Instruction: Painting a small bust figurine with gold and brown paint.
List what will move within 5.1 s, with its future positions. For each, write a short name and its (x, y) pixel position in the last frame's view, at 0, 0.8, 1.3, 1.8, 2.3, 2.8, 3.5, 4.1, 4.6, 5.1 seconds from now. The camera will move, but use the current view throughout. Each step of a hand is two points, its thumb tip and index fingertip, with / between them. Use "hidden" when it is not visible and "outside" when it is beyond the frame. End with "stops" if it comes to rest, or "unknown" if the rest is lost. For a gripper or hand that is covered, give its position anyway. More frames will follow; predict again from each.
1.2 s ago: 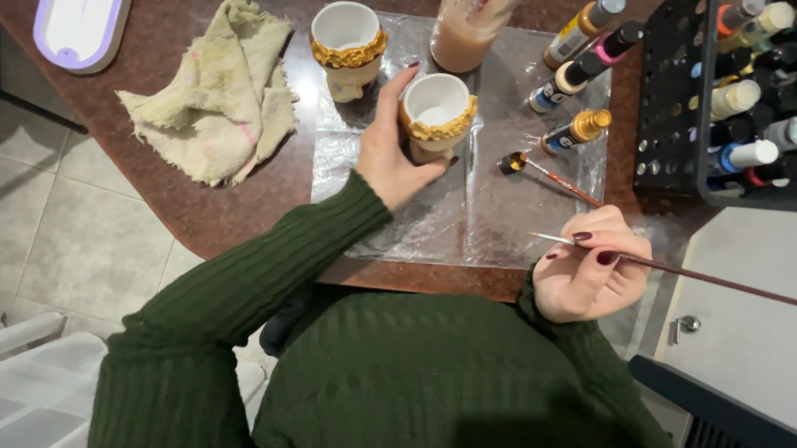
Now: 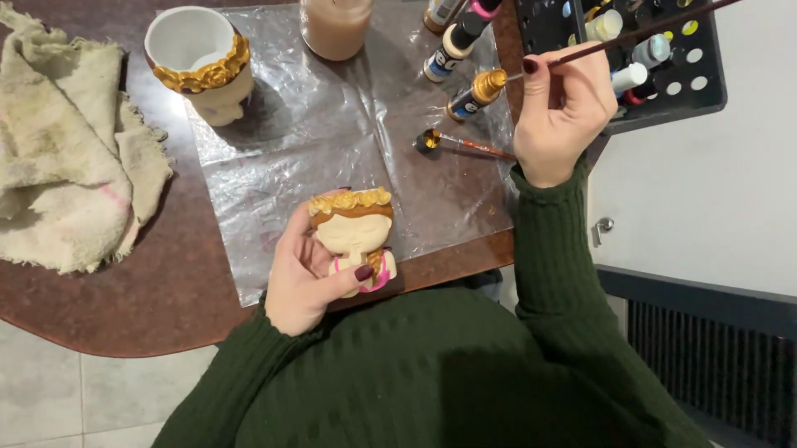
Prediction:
bust figurine pot with brown hair and gold crown: (354, 236) (365, 245) (333, 243) (303, 239) (290, 241) (288, 240) (304, 262) (314, 275) (316, 279) (313, 262)
long thin paintbrush with dark red handle: (629, 37) (591, 30) (609, 82) (496, 227) (485, 243) (490, 237) (478, 232) (467, 251) (450, 272) (456, 214)
left hand: (364, 271)/(346, 196) (381, 294)/(346, 195) (362, 273)/(295, 196) (281, 256)/(289, 227) (285, 253)/(287, 237) (294, 244)/(277, 231) (327, 263)/(260, 218) (334, 271)/(283, 234) (327, 277)/(289, 240) (335, 276)/(275, 225)
right hand: (535, 53)/(539, 61) (519, 47)/(528, 56) (589, 72)/(574, 76) (438, 218)/(450, 209) (410, 243)/(431, 227) (416, 236)/(441, 221) (428, 222)/(436, 212) (399, 237)/(399, 224) (392, 254)/(391, 245) (407, 247)/(420, 227)

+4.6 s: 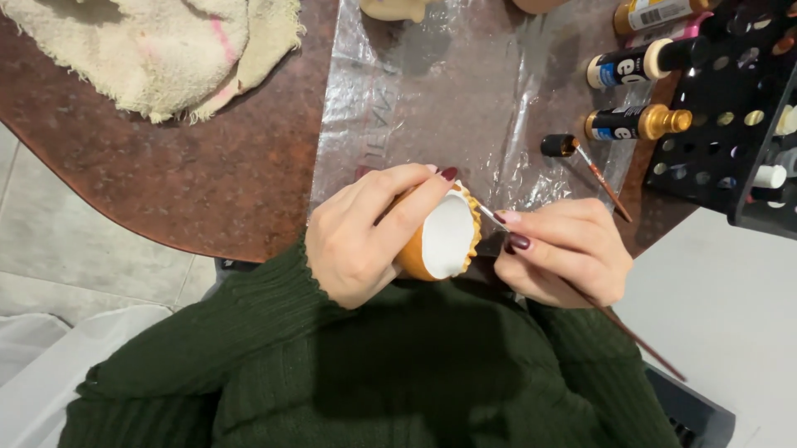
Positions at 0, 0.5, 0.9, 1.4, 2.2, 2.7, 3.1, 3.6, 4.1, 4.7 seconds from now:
bust figurine pot with brown hair and gold crown: (433, 229) (435, 209) stops
long thin paintbrush with dark red handle: (577, 290) (643, 248) (654, 245) (652, 234) (655, 218) (655, 174) (666, 207) (645, 236) (637, 259) (635, 258)
left hand: (431, 229)/(442, 178) (431, 230)/(437, 153) (425, 224)/(437, 161) (431, 224)/(440, 160) (427, 220)/(439, 163) (426, 214)/(436, 161) (435, 217)/(443, 164) (422, 219)/(441, 165) (419, 224)/(440, 167) (425, 227)/(442, 164)
right hand: (500, 236)/(530, 235) (564, 250)/(568, 231) (569, 246)/(573, 225) (565, 239)/(565, 215) (579, 234)/(576, 212) (617, 199)/(597, 200) (590, 216)/(581, 210) (554, 244)/(556, 223) (530, 254)/(539, 233) (523, 253)/(533, 233)

